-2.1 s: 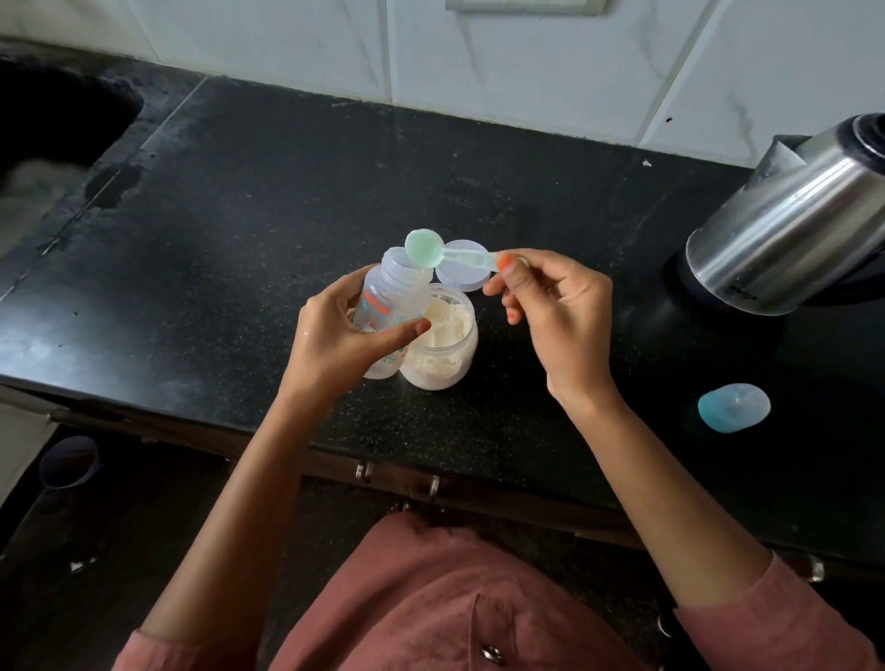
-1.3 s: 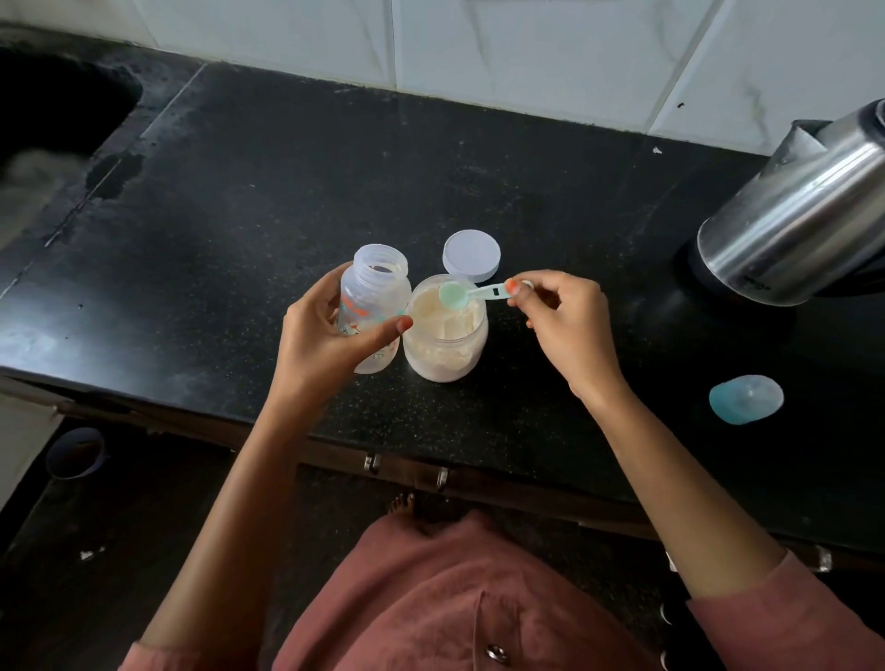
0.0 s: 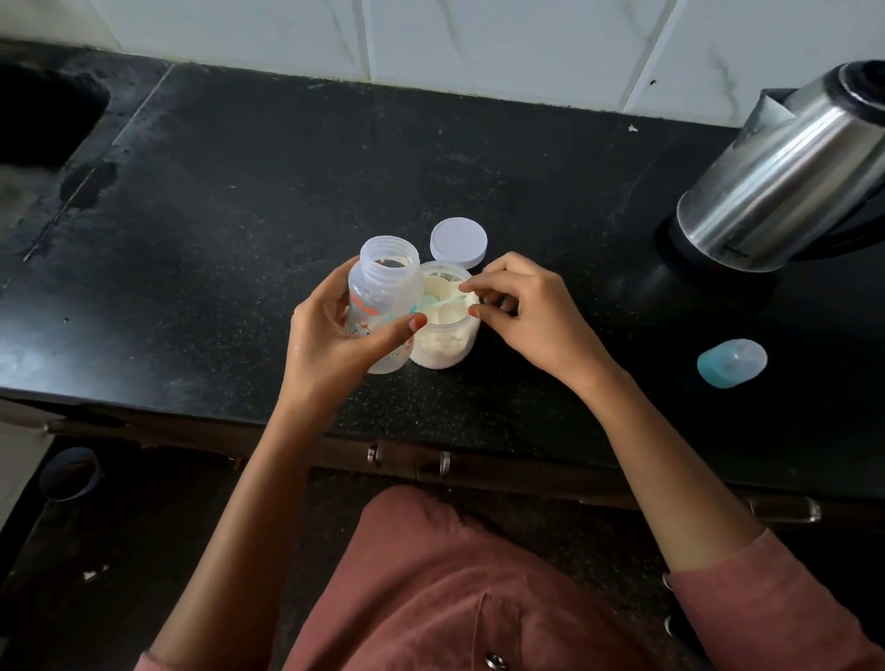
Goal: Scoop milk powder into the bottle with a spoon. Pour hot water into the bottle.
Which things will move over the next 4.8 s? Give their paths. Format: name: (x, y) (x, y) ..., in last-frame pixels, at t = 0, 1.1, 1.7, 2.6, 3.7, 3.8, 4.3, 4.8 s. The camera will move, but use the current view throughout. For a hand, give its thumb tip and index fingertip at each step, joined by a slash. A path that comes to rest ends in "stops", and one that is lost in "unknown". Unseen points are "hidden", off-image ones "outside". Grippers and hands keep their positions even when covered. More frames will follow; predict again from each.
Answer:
clear baby bottle with colored print: (384, 300) (631, 268) (629, 223) (647, 198) (587, 231) stops
steel electric kettle with black handle: (788, 173) (788, 173) (788, 173) (784, 178) (749, 186) (746, 186) (744, 184) (751, 171)
left hand: (425, 320)/(393, 261) (659, 285)/(643, 235) (659, 233)/(632, 193) (673, 207)/(646, 172) (610, 252)/(591, 202) (613, 253)/(594, 204) (609, 254)/(602, 199) (607, 256)/(590, 207)
right hand: (472, 308)/(459, 282) (708, 278)/(711, 255) outside outside (848, 120)/(859, 82) (851, 121)/(854, 88) (834, 117)/(834, 94) (840, 103)/(853, 79)

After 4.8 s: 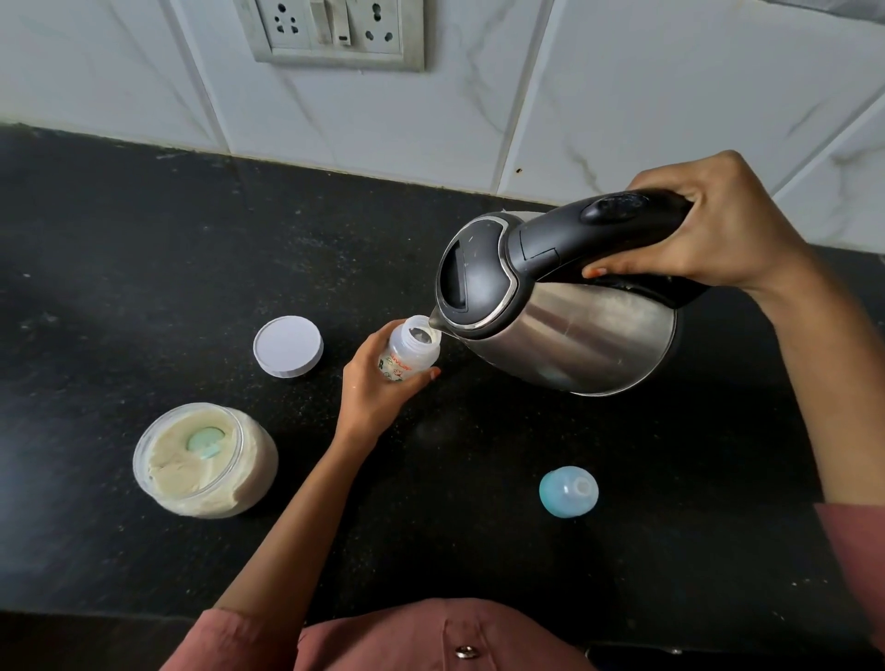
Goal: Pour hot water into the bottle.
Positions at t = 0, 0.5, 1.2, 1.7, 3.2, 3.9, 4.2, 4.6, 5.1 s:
steel electric kettle with black handle: (556, 302) (559, 296) (562, 290) (569, 286) (583, 282) (586, 280) (588, 278) stops
left hand: (436, 372)/(409, 322) (439, 375)/(414, 325) (442, 373)/(415, 321) (442, 374)/(417, 324) (444, 376)/(421, 325) stops
right hand: (586, 270)/(612, 236) (581, 264)/(600, 225) (579, 261)/(598, 219) (588, 254)/(599, 214) (605, 254)/(608, 211) (609, 253)/(613, 205) (610, 255)/(611, 207) (616, 253)/(618, 207) (616, 246)/(616, 204)

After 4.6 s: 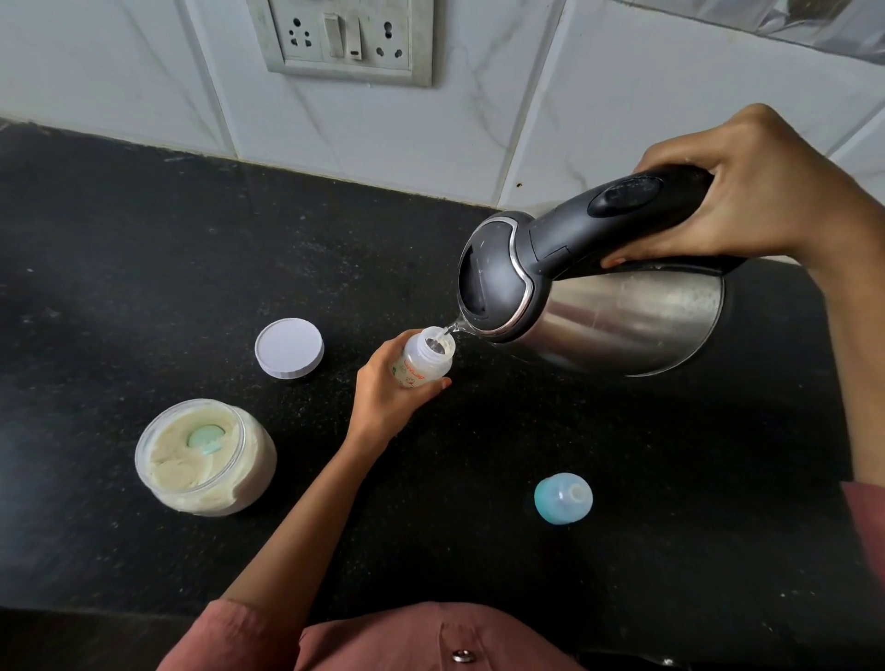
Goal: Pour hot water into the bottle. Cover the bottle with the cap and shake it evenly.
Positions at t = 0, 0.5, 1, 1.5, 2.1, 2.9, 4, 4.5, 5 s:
clear baby bottle with colored print: (423, 360) (424, 361) (424, 360) (427, 361) (435, 359) (450, 379) (429, 431) (430, 475) (432, 483)
steel electric kettle with black handle: (590, 286) (594, 286) (596, 285) (578, 311) (591, 325) (626, 302) (633, 309) stops
translucent bottle cap with blue ring: (563, 498) (563, 498) (563, 498) (563, 498) (563, 498) (563, 498) (563, 498) (560, 497) (551, 466)
left hand: (448, 382)/(427, 332) (449, 383)/(428, 333) (449, 384)/(429, 335) (453, 383)/(428, 331) (462, 378)/(432, 325) (474, 398)/(454, 346) (453, 453)/(433, 396) (450, 501)/(441, 441) (454, 509)/(443, 447)
right hand: (616, 261)/(617, 219) (616, 255)/(615, 216) (613, 260)/(623, 214) (612, 280)/(635, 239) (666, 292)/(680, 256) (725, 279)/(740, 277) (712, 342)/(767, 318) (528, 493)/(547, 455) (515, 483)/(561, 433)

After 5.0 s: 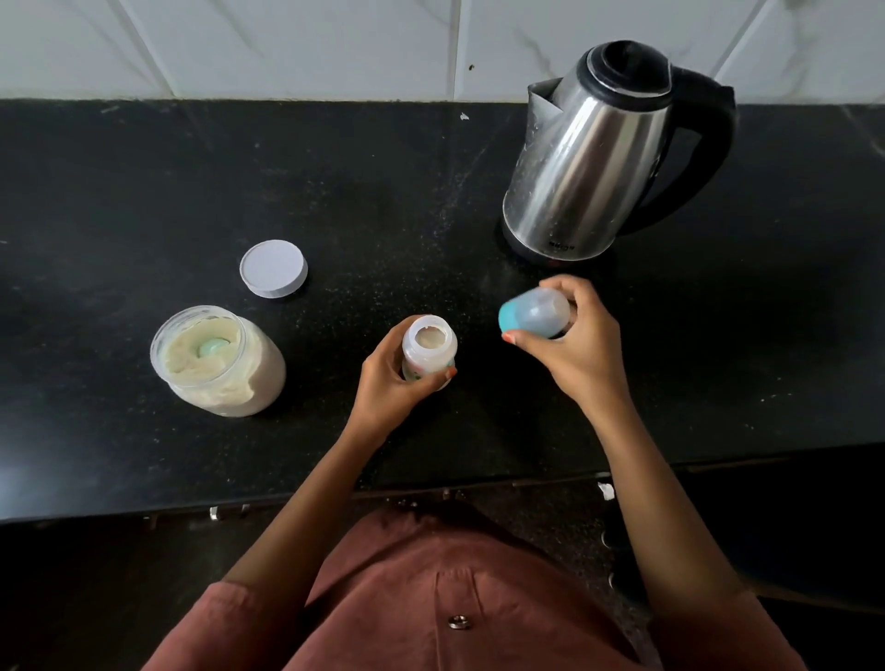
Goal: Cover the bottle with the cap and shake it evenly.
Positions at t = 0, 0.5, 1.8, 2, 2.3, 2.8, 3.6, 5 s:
translucent bottle cap with blue ring: (534, 314) (431, 330) stops
right hand: (503, 334)/(539, 283) (421, 364)/(413, 288) (420, 367)/(417, 274) (405, 362)/(426, 299) (401, 368)/(430, 283) (393, 367)/(433, 296) (431, 370)/(414, 288) (406, 370)/(423, 300)

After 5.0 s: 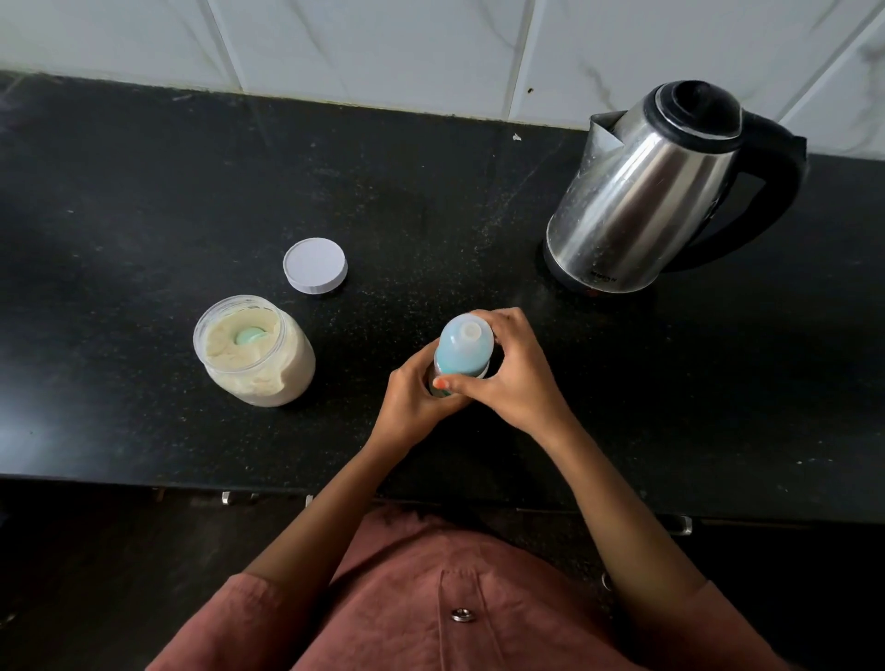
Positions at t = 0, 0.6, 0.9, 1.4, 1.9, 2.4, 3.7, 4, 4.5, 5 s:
clear baby bottle with colored print: (454, 376) (455, 377) (457, 379) (535, 345) (548, 310) (495, 355) (504, 336) (530, 310) (494, 361) (543, 301)
translucent bottle cap with blue ring: (463, 346) (464, 346) (464, 347) (589, 298) (618, 271) (536, 282) (571, 276) (603, 273) (544, 287) (621, 266)
left hand: (474, 390)/(462, 338) (477, 388)/(463, 341) (465, 405)/(443, 325) (415, 345)/(391, 301) (402, 342)/(386, 305) stops
right hand: (435, 383)/(459, 315) (442, 378)/(460, 322) (436, 390)/(456, 327) (566, 300)/(547, 302) (576, 277)/(569, 265) (507, 314)/(504, 298) (523, 301)/(529, 284) (567, 279)/(555, 269) (502, 319)/(507, 302) (578, 269)/(570, 257)

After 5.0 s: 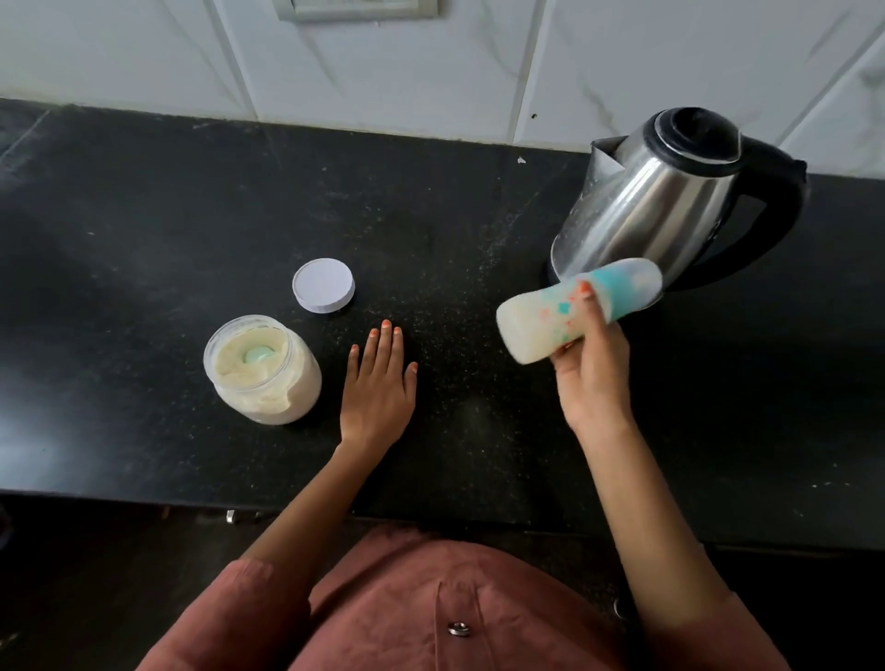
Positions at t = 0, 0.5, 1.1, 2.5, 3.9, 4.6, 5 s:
clear baby bottle with colored print: (546, 321) (492, 382) (497, 356) (489, 379) (484, 377) (472, 391) (480, 400)
translucent bottle cap with blue ring: (624, 286) (541, 309) (558, 293) (537, 307) (541, 309) (520, 319) (526, 329)
right hand: (581, 289)/(573, 278) (490, 352)/(501, 323) (511, 324)/(514, 302) (504, 343)/(503, 325) (496, 338)/(506, 321) (468, 357)/(485, 336) (494, 366)/(490, 346)

